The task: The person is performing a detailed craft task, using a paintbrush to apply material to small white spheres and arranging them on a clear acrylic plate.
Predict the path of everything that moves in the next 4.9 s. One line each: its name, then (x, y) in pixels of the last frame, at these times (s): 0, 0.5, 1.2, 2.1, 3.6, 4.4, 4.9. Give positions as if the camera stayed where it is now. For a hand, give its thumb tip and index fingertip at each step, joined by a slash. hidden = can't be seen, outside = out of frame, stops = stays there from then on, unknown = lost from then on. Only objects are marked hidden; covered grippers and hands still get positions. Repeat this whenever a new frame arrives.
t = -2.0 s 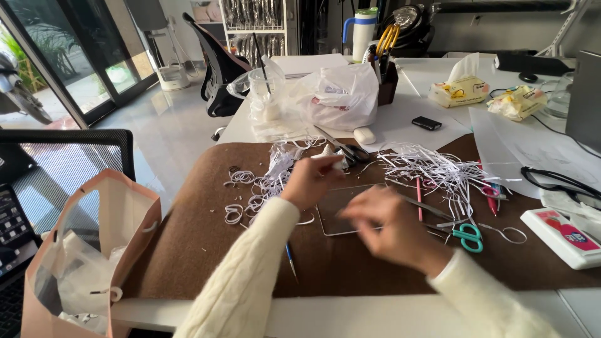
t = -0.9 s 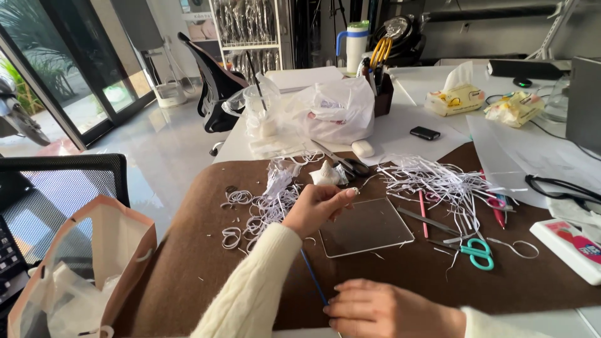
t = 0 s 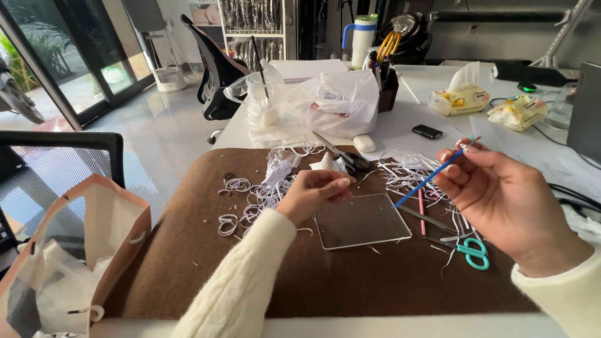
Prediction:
blue paintbrush: (438, 172) (448, 191) (458, 183) (445, 160) (455, 152) (454, 159) (456, 163)
small white clay ball: (350, 180) (352, 190) (358, 194) (377, 193) (361, 177) stops
left hand: (348, 182)/(353, 181) (353, 191)/(343, 193) (363, 199)/(371, 183) (378, 200)/(387, 186) (368, 186)/(365, 167) (365, 190)/(364, 175) (365, 191)/(364, 175)
right hand: (470, 155)/(463, 148) (481, 164)/(475, 157) (404, 203)/(396, 213) (407, 178)/(404, 184) (395, 154)/(390, 145) (388, 172)/(391, 182) (387, 173)/(390, 183)

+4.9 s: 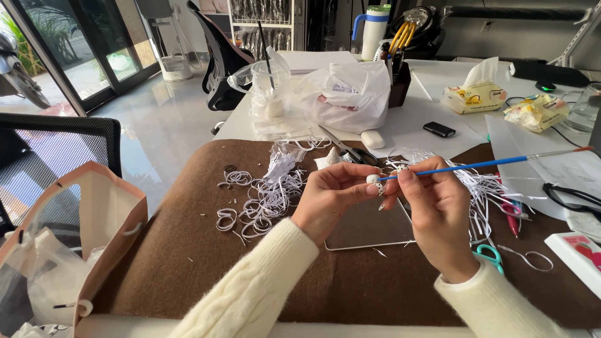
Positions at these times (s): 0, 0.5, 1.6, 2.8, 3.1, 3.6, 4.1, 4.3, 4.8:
blue paintbrush: (485, 163) (488, 170) (496, 172) (465, 155) (468, 177) (420, 211) (385, 211) stops
small white clay ball: (373, 179) (372, 180) (374, 178) (357, 177) (360, 182) (366, 190) (372, 198) (374, 201) hidden
left hand: (376, 191)/(375, 173) (377, 193)/(373, 175) (375, 191)/(374, 173) (361, 173)/(356, 185) (363, 191)/(370, 181) (368, 188)/(368, 184) (370, 194)/(369, 182) (365, 187)/(366, 181) (347, 214)/(352, 201)
right hand: (402, 172)/(405, 184) (397, 175)/(399, 183) (406, 174)/(404, 175) (407, 168)/(403, 173) (397, 176)/(386, 171) (428, 223)/(433, 223) (366, 211)/(359, 188) (372, 206)/(367, 197) (360, 242)/(349, 224)

